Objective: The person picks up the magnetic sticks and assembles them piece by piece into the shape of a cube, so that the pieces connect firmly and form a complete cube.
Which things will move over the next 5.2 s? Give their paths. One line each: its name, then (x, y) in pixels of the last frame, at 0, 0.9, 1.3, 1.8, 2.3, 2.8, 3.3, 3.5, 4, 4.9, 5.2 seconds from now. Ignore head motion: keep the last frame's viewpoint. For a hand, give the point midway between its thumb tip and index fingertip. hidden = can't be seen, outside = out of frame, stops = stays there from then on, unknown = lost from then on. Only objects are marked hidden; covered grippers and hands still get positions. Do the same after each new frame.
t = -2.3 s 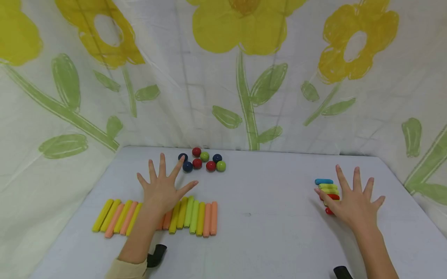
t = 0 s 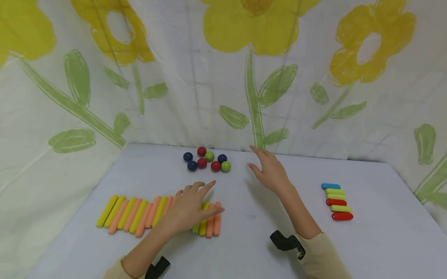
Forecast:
green magnetic ball: (226, 167) (226, 167) (225, 166) (229, 169) (233, 171) (245, 173) (257, 173) (261, 172) (269, 168) (280, 167) (279, 168)
long pink magnetic stick: (217, 219) (217, 219) (217, 218) (218, 217) (217, 198) (221, 188) (238, 184) (241, 177) (251, 170) (260, 167) (259, 168)
left hand: (216, 194) (217, 213) (217, 217) (217, 216) (217, 197) (218, 184) (235, 180) (237, 176) (246, 168) (224, 159) (217, 161)
right hand: (247, 156) (227, 164) (223, 168) (225, 169) (228, 170) (241, 172) (252, 172) (257, 170) (266, 166) (278, 165) (278, 165)

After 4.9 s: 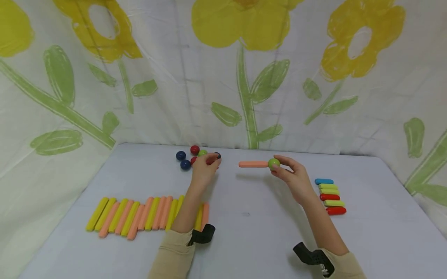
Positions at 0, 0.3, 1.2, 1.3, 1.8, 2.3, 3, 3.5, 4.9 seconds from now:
green magnetic ball: (274, 164) (273, 165) (272, 165) (273, 166) (274, 165) (274, 168) (272, 173) stops
red magnetic ball: (208, 164) (208, 164) (225, 167) (227, 165) (233, 164) (236, 167) (235, 172) stops
long pink magnetic stick: (205, 216) (205, 216) (205, 216) (205, 216) (205, 216) (205, 216) (205, 216) (205, 216) (219, 203)
left hand: (217, 158) (210, 159) (221, 164) (224, 163) (231, 162) (232, 166) (227, 168) (211, 170) (217, 201)
right hand: (272, 162) (272, 162) (271, 163) (271, 163) (272, 163) (272, 167) (270, 172) stops

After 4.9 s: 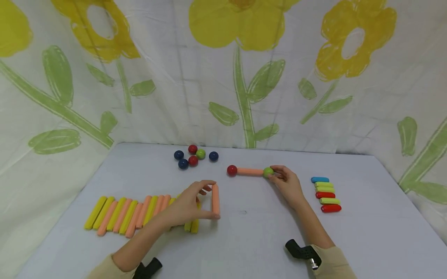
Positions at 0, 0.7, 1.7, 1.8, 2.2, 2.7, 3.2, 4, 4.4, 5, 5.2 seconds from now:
green magnetic ball: (268, 173) (268, 173) (270, 184) (270, 191) (263, 209) (263, 209) (263, 210) (261, 211) (265, 212) stops
long pink magnetic stick: (250, 171) (250, 171) (254, 173) (256, 177) (260, 188) (262, 189) stops
red magnetic ball: (232, 170) (232, 170) (239, 164) (243, 164) (258, 172) (261, 173) (262, 173) (265, 174) stops
long pink magnetic stick: (216, 201) (232, 180) (227, 176) (230, 174) (240, 174) (243, 173) (244, 173) (246, 174) stops
dark blue magnetic ball: (214, 157) (214, 157) (214, 157) (214, 157) (214, 157) (214, 157) (214, 157) (220, 162) (226, 168) (229, 170) (229, 171)
left hand: (214, 199) (228, 178) (220, 179) (218, 178) (220, 176) (224, 174) (217, 161) (220, 161) (225, 167) (228, 167) (222, 164)
right hand: (267, 171) (267, 171) (266, 181) (266, 186) (261, 191) (260, 171) stops

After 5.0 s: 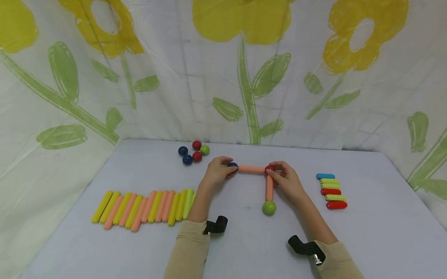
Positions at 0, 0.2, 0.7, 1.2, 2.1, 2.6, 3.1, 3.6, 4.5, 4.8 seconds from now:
green magnetic ball: (269, 208) (269, 208) (270, 208) (270, 208) (270, 208) (270, 208) (268, 209) (267, 209) (234, 202) (233, 203)
long pink magnetic stick: (270, 188) (269, 187) (270, 189) (270, 189) (270, 189) (270, 189) (269, 189) (271, 190) (255, 200) (255, 201)
red magnetic ball: (270, 170) (270, 170) (270, 170) (270, 171) (270, 171) (269, 171) (271, 171) (273, 172) (276, 199) (276, 200)
long pink magnetic stick: (251, 168) (252, 169) (251, 170) (251, 170) (251, 170) (251, 170) (252, 170) (255, 169) (270, 182) (269, 182)
dark blue magnetic ball: (233, 167) (233, 167) (232, 169) (232, 169) (232, 169) (232, 169) (233, 168) (237, 164) (264, 165) (264, 165)
long yellow magnetic stick: (201, 218) (201, 218) (201, 218) (201, 218) (219, 214) (231, 189) (232, 186) (231, 181) (246, 168) (247, 169)
left hand: (231, 164) (226, 160) (214, 165) (202, 198) (224, 203) (228, 179) (229, 181) (227, 185) (229, 167) (208, 155)
right hand: (266, 168) (266, 168) (265, 169) (265, 169) (265, 169) (265, 169) (266, 169) (268, 171) (273, 184) (268, 163)

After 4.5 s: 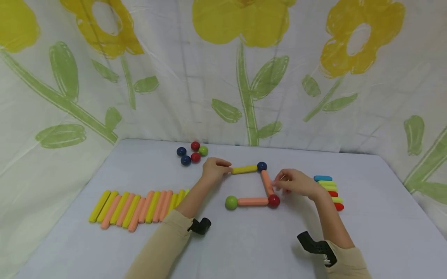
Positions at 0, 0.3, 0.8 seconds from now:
left hand: (227, 167) (207, 156) (197, 156)
right hand: (270, 185) (266, 165) (258, 164)

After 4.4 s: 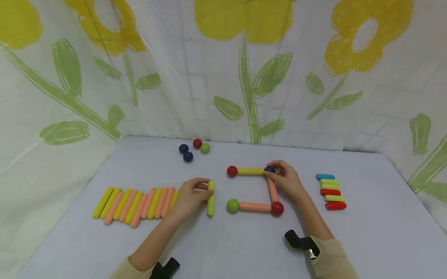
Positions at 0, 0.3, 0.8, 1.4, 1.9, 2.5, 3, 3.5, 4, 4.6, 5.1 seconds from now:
long lime green magnetic stick: (211, 198) (221, 182) (227, 185) (232, 189) stops
long lime green magnetic stick: (186, 201) (186, 201) (186, 201) (186, 201) (186, 201) (186, 201) (186, 201) (197, 207) (199, 209) (211, 196) (224, 182)
short blue magnetic stick: (325, 177) (325, 177) (325, 177) (325, 177) (325, 177) (325, 177) (325, 177) (325, 177) (322, 174) (321, 172) (317, 164)
left hand: (210, 186) (214, 172) (223, 177) (229, 181) (230, 181) (207, 179) (186, 183) (203, 200) (207, 204) (218, 185) (231, 175)
right hand: (265, 169) (264, 169) (265, 169) (265, 169) (266, 170) (302, 164) (330, 165) (319, 173) (315, 174) (315, 172) (311, 164)

